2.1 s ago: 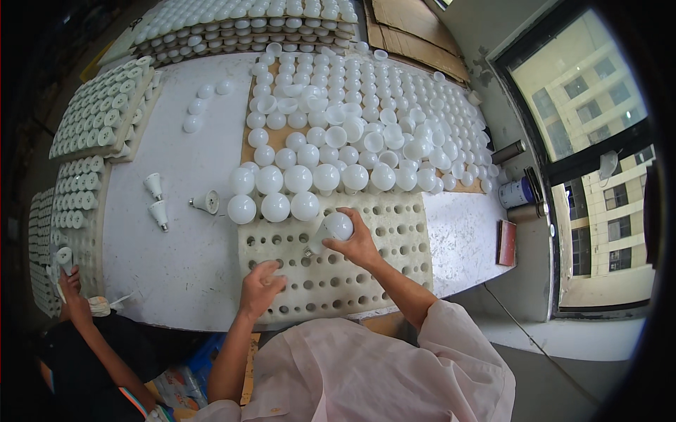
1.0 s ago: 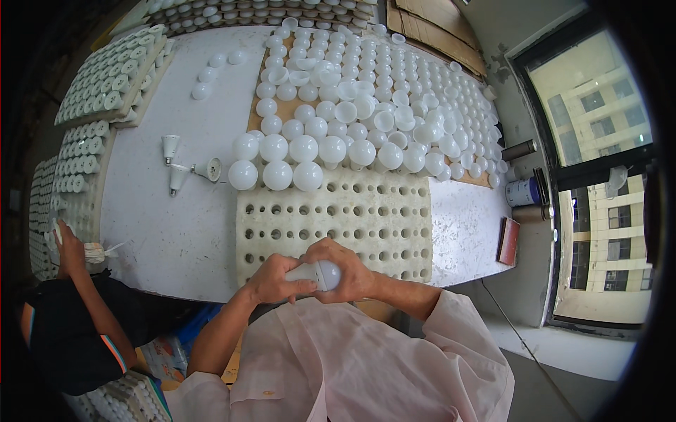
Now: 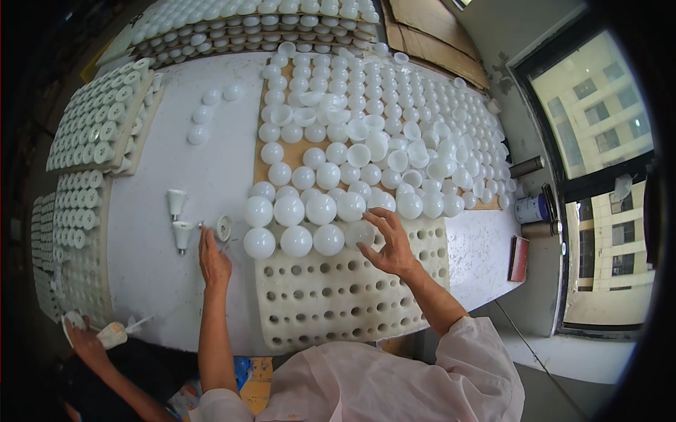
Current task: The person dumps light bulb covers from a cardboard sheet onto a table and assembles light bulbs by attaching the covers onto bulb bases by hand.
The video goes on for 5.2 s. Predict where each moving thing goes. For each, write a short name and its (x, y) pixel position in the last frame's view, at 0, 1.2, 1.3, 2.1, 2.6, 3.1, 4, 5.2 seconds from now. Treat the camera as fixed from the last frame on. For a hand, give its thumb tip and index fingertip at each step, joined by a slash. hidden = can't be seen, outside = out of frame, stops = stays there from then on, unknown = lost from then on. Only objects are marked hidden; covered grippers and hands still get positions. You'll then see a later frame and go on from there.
white bulb base: (221, 228) (325, 322) (344, 333) (351, 356) (346, 364) (344, 343) hidden hidden
white dome bulb cover: hidden (393, 276) (392, 291) (371, 337) (360, 352) (355, 332) (387, 235) (387, 235)
white bulb base: hidden hidden hidden hidden hidden (217, 374) (217, 374) (359, 342)
white dome bulb cover: hidden (389, 162) (389, 162) (389, 162) (389, 162) (389, 162) (371, 148) (385, 293)
left hand: (218, 252)/(209, 231) (347, 351)/(346, 331) (365, 362)/(364, 342) (378, 388)/(369, 373) (374, 390)/(364, 375) (368, 365)/(361, 357) (206, 264)/(190, 245) (356, 346)/(354, 323)
right hand: (361, 246)/(366, 216) (400, 306)/(410, 275) (407, 331)/(414, 289) (389, 386)/(382, 356) (371, 393)/(367, 378) (373, 371)/(375, 349) (384, 163)/(368, 133) (401, 329)/(387, 278)

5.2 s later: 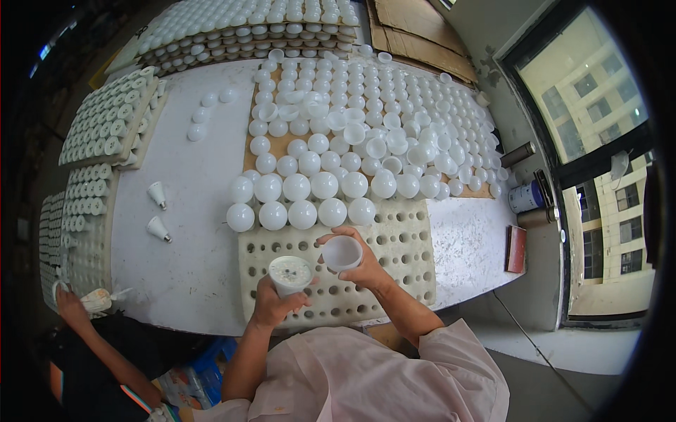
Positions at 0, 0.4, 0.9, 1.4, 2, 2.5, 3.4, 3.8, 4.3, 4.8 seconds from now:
white bulb base: (289, 276) (329, 330) (332, 345) (328, 350) (408, 221) hidden hidden hidden hidden hidden
white dome bulb cover: (342, 254) (349, 287) (336, 320) (335, 329) (398, 222) (386, 211) stops
white bulb base: hidden hidden hidden hidden (169, 286) (169, 286) (196, 205) (340, 299) (373, 329) (361, 348)
white dome bulb cover: hidden hidden hidden hidden hidden (390, 134) (397, 226) (361, 268) (362, 289) (343, 323)
left hand: (300, 295)/(303, 275) (332, 336)/(332, 316) (339, 351)/(325, 332) (337, 356)/(323, 338) (322, 295)/(317, 284) (223, 259)/(217, 252) (205, 216)/(187, 208) (330, 309)/(330, 288) (348, 329)/(345, 312) (348, 349)/(337, 325)
right hand: (341, 276)/(332, 230) (356, 329)/(343, 278) (341, 352)/(325, 318) (335, 353)/(325, 339) (397, 232)/(412, 206) (388, 140)/(399, 118) (389, 236)/(405, 196) (378, 294)/(355, 247) (380, 324)/(364, 269) (351, 350)/(333, 318)

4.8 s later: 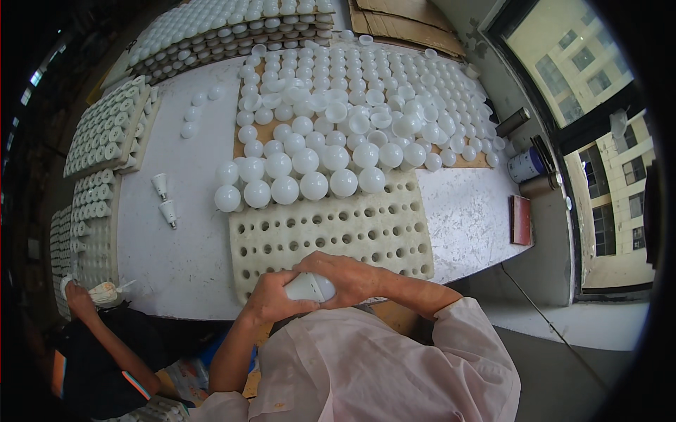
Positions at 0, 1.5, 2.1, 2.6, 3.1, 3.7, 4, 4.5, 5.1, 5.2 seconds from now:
white bulb base: (301, 287) (310, 286) (316, 290) (344, 252) hidden hidden hidden hidden hidden hidden
white dome bulb cover: (323, 288) (331, 292) (334, 296) (340, 264) (397, 175) stops
white bulb base: hidden (197, 191) (197, 191) (197, 191) (197, 191) (197, 191) (186, 141) (182, 151) (268, 227) (297, 240)
white dome bulb cover: hidden hidden hidden hidden hidden (401, 113) (416, 98) (391, 99) (395, 173) (375, 206)
left hand: (316, 307)/(307, 283) (324, 282)/(328, 284) (325, 279)/(331, 288) (339, 252)/(340, 265) (332, 241)/(330, 239) (194, 218)/(185, 216) (191, 190)/(176, 184) (196, 199)/(191, 198) (282, 260)/(279, 245) (301, 265)/(300, 249)
right hand: (319, 309)/(295, 271) (324, 302)/(312, 279) (319, 306)/(305, 274) (336, 273)/(334, 234) (403, 175)/(412, 150) (411, 117)/(400, 95) (404, 102)/(412, 84) (386, 107)/(393, 82) (384, 188)/(394, 149) (368, 226)/(372, 180)

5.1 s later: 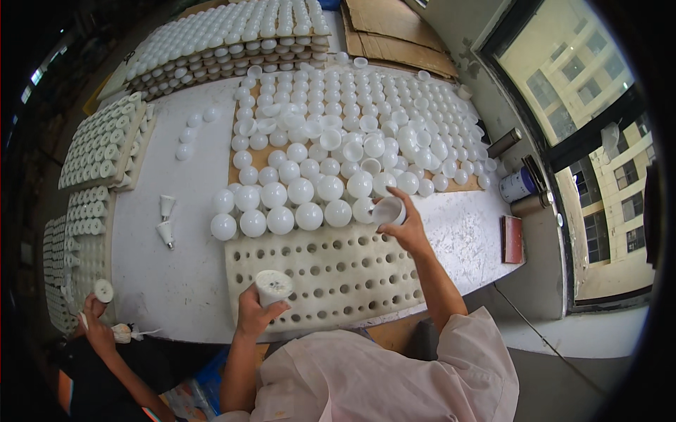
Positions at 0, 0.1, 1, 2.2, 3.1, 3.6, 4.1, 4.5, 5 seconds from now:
white bulb base: (274, 288) (301, 299) (313, 335) (309, 354) (439, 210) hidden hidden hidden hidden
white dome bulb cover: (389, 212) (369, 245) (336, 291) (318, 324) (429, 210) (415, 207) stops
white bulb base: (102, 290) (102, 290) (102, 290) (102, 290) (102, 290) (102, 290) (102, 290) (180, 240) (181, 264)
white dome bulb cover: hidden hidden hidden hidden hidden hidden (415, 147) (422, 192) (364, 248)
left hand: (282, 302)/(278, 286) (300, 307)/(299, 291) (315, 335)/(315, 319) (316, 341)/(312, 334) (327, 288)/(332, 289) (281, 281)/(283, 281) (222, 264)/(220, 263) (177, 260)/(168, 245) (189, 272)/(176, 267)
right hand: (378, 230)/(388, 191) (363, 269)/(366, 222) (333, 325)/(327, 279) (312, 346)/(300, 325) (428, 220)/(447, 198) (423, 161)/(425, 147) (410, 157)/(414, 149) (431, 185)/(422, 180) (364, 265)/(364, 230)

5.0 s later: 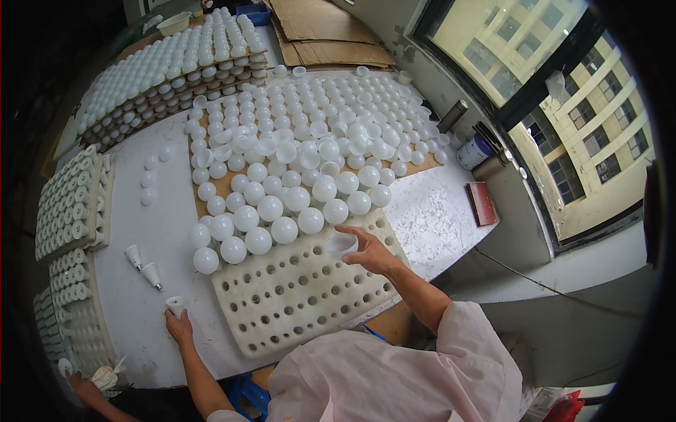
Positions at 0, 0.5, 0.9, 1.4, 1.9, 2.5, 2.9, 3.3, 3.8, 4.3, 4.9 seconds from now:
white bulb base: (175, 306) (246, 324) (282, 317) (284, 326) (285, 335) (289, 342) (280, 340) (265, 335) (242, 332) hidden hidden
white dome bulb cover: (343, 245) (318, 273) (312, 294) (307, 310) (302, 331) (305, 339) (288, 320) (269, 314) (247, 313) (221, 295) (222, 311)
left hand: (183, 312)/(170, 310) (250, 344)/(251, 319) (292, 345)/(293, 327) (294, 350)/(290, 337) (299, 357)/(287, 349) (298, 353)/(293, 345) (274, 335)/(283, 339) (234, 323)/(260, 326) (204, 319)/(227, 321) (156, 290)/(144, 285) (153, 263)/(139, 261)
right hand: (347, 261)/(338, 229) (318, 300)/(301, 266) (322, 318)/(292, 289) (309, 343)/(283, 307) (305, 357)/(278, 330) (299, 360)/(277, 348) (282, 351)/(261, 332) (249, 340)/(236, 321) (218, 332)/(207, 307) (199, 306)/(174, 290) (191, 208)/(181, 190)

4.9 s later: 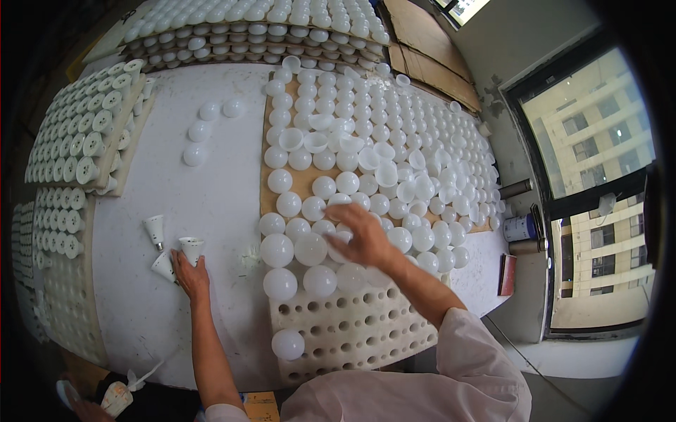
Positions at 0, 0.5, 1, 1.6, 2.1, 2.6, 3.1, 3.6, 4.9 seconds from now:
white bulb base: (191, 249) (224, 303) (223, 311) (258, 371) (338, 392) (384, 399) (374, 402) (369, 401) hidden
white dome bulb cover: hidden hidden hidden (424, 320) (435, 349) (440, 401) (424, 409) (407, 415) (319, 419)
left hand: (200, 260)/(179, 251) (236, 304)/(221, 293) (242, 314)/(224, 303) (305, 393)/(285, 368) (387, 416)/(378, 402) outside/(414, 415) outside/(399, 418) outside/(392, 417) (263, 403)/(258, 393)
right hand: (329, 241)/(325, 213) (306, 136)/(311, 110) (330, 172)/(320, 160) (425, 324)/(422, 311) (431, 363)/(437, 341) (442, 417)/(431, 391) outside/(411, 404) outside/(396, 413) (330, 421)/outside

